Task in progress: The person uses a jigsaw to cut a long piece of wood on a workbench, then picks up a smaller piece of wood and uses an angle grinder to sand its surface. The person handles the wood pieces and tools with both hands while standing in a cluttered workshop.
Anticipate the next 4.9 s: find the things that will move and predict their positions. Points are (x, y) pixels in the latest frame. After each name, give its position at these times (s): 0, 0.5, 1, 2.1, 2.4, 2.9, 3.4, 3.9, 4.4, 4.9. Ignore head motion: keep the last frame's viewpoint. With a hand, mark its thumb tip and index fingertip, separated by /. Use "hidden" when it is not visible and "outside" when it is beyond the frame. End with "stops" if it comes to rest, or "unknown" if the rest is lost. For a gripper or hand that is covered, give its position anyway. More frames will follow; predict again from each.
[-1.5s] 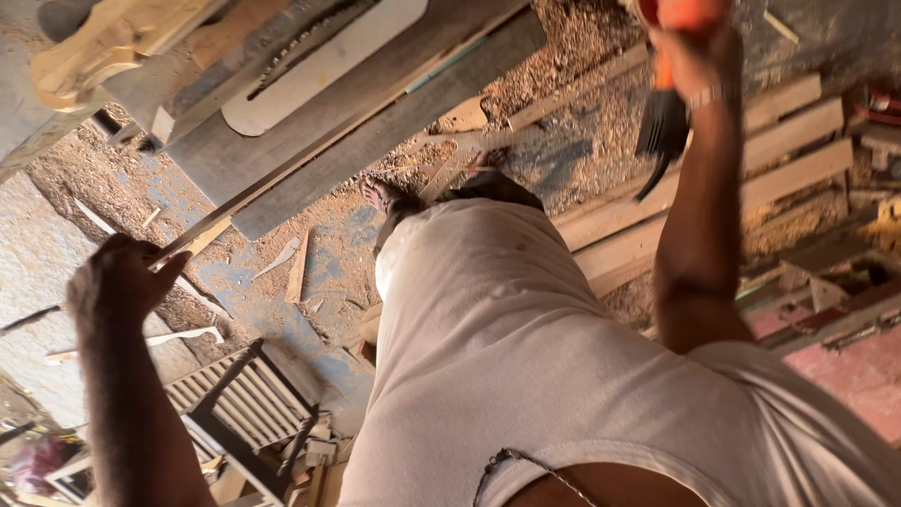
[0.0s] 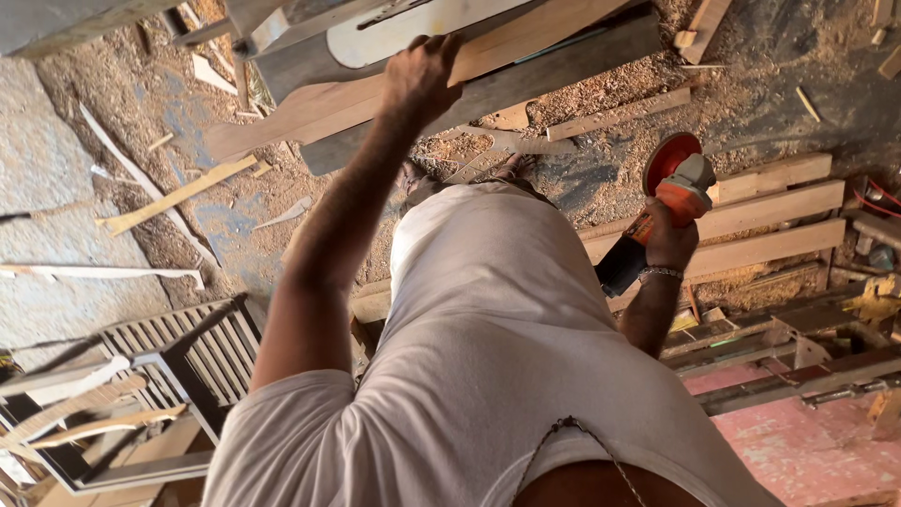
orange angle grinder: (664, 208) (666, 219) (678, 204) (705, 185) (669, 166) (568, 140) (632, 128) (651, 84) (639, 79) (654, 79)
long curved wooden plank: (422, 73) (447, 66) (367, 34) (435, 97) (408, 110) (403, 118) stops
left hand: (460, 90)/(456, 38) (469, 61)/(467, 10) outside (450, 110)/(438, 83) (467, 102)/(443, 83) (471, 105)/(449, 92) (471, 105)/(450, 93) (473, 102)/(454, 91) stops
right hand: (653, 200)/(662, 196) (656, 210)/(668, 205) (668, 199)/(677, 192) (680, 184)/(705, 174) (636, 181)/(670, 153) (547, 170)/(590, 129) (600, 146)/(642, 116) (617, 103)/(660, 74) (603, 101)/(646, 73) (618, 96)/(669, 69)

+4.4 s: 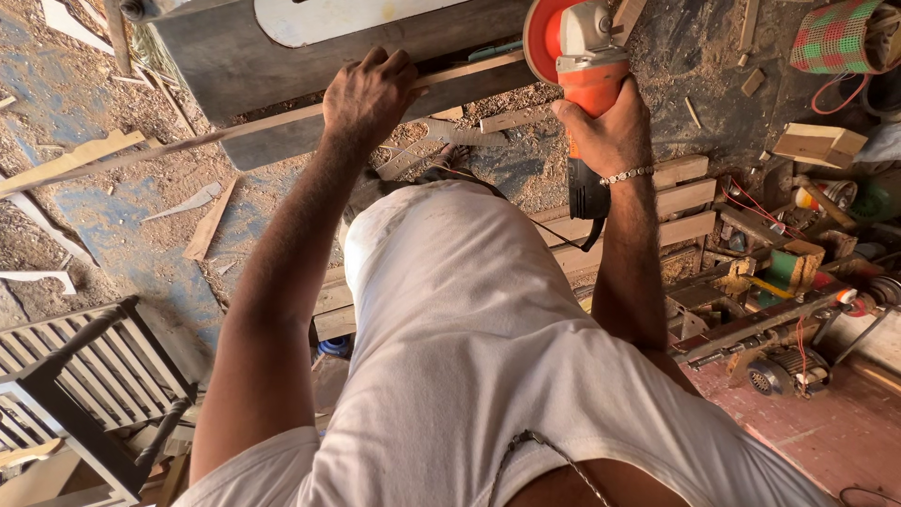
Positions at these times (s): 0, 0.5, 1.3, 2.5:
orange angle grinder: (590, 87) (603, 88) (618, 82) (629, 74)
right hand: (558, 106)/(595, 81) (570, 101)/(615, 79) (582, 97)/(623, 70) (596, 91)/(657, 66)

